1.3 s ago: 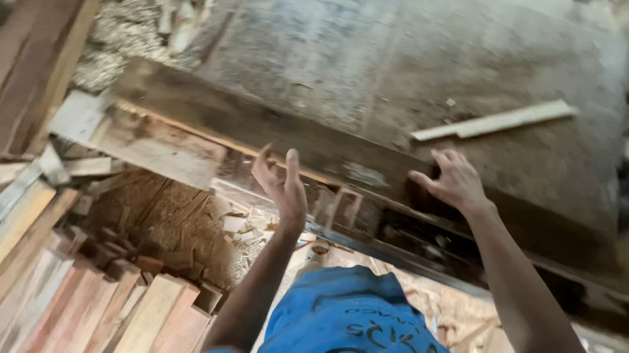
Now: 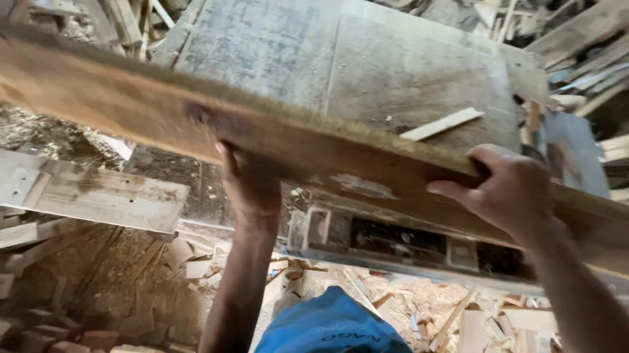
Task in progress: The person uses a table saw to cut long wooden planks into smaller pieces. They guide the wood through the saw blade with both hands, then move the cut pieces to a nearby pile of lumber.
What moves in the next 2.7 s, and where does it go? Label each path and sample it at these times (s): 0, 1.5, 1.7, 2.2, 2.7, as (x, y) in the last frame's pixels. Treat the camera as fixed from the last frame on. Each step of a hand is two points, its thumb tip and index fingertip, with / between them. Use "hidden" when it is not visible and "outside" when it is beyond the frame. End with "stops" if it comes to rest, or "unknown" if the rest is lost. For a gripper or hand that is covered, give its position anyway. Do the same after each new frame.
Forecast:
long dark brown wooden plank: (334, 157) (544, 236) (532, 250) (456, 239) (411, 231)
left hand: (217, 149)/(247, 118) (373, 301)/(347, 271) (404, 260)/(376, 226) (446, 228)/(417, 221) (442, 226)/(419, 213)
right hand: (434, 195)/(468, 173) (416, 254)/(427, 255) (461, 317)/(460, 298) (619, 264)/outside (579, 268)/(592, 270)

